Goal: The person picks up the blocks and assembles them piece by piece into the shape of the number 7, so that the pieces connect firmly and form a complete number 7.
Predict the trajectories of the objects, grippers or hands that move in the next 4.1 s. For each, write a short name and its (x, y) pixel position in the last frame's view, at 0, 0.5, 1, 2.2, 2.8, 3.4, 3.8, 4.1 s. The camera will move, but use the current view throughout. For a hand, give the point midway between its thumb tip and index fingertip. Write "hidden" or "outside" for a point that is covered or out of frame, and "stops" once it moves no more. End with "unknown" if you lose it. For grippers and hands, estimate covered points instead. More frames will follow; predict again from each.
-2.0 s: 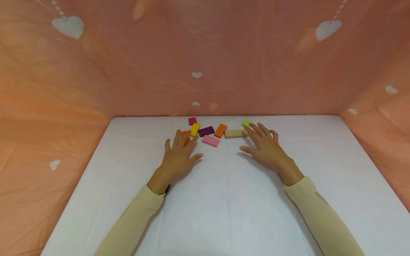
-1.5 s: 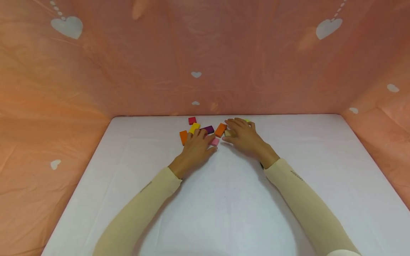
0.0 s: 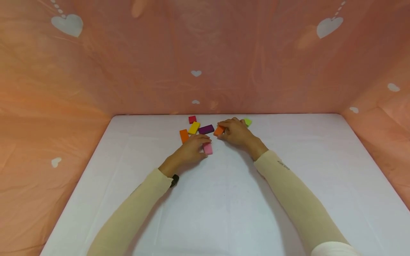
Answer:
pink rectangular block: (208, 148) (206, 148) (198, 154) (198, 173) (196, 173) (198, 173) (198, 175) (198, 176)
orange rectangular block: (219, 130) (219, 130) (220, 130) (220, 130) (219, 130) (219, 130) (219, 132) (217, 141)
left hand: (207, 149) (206, 149) (199, 155) (199, 174) (195, 173) (198, 175) stops
right hand: (215, 131) (215, 131) (215, 131) (215, 131) (215, 131) (215, 130) (214, 132) (213, 141)

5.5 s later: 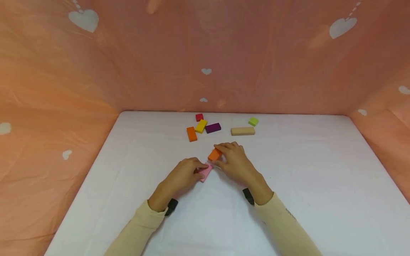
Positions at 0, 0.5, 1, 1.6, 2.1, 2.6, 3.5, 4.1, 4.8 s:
right hand: (210, 155) (209, 158) (211, 157) (210, 158) (211, 159) (221, 141) (208, 129) (209, 127) (212, 127)

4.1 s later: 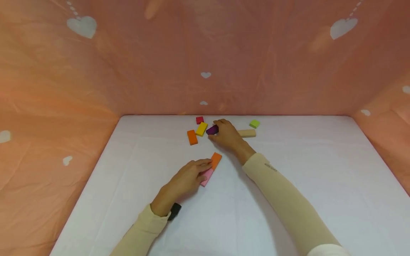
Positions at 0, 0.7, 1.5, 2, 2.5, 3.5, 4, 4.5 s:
purple rectangular block: (213, 130) (217, 131) (220, 140) (223, 144) (224, 145) (222, 147) stops
right hand: (209, 130) (213, 130) (217, 139) (221, 143) (221, 144) (218, 147) stops

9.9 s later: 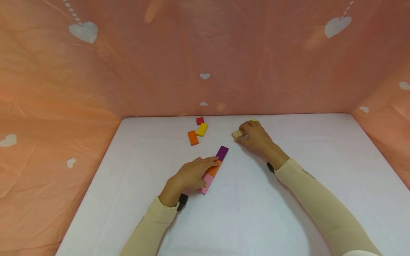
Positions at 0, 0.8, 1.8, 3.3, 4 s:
long natural wood block: (239, 134) (240, 133) (235, 134) (229, 140) (229, 140)
right hand: (236, 135) (237, 133) (231, 133) (225, 140) (225, 140)

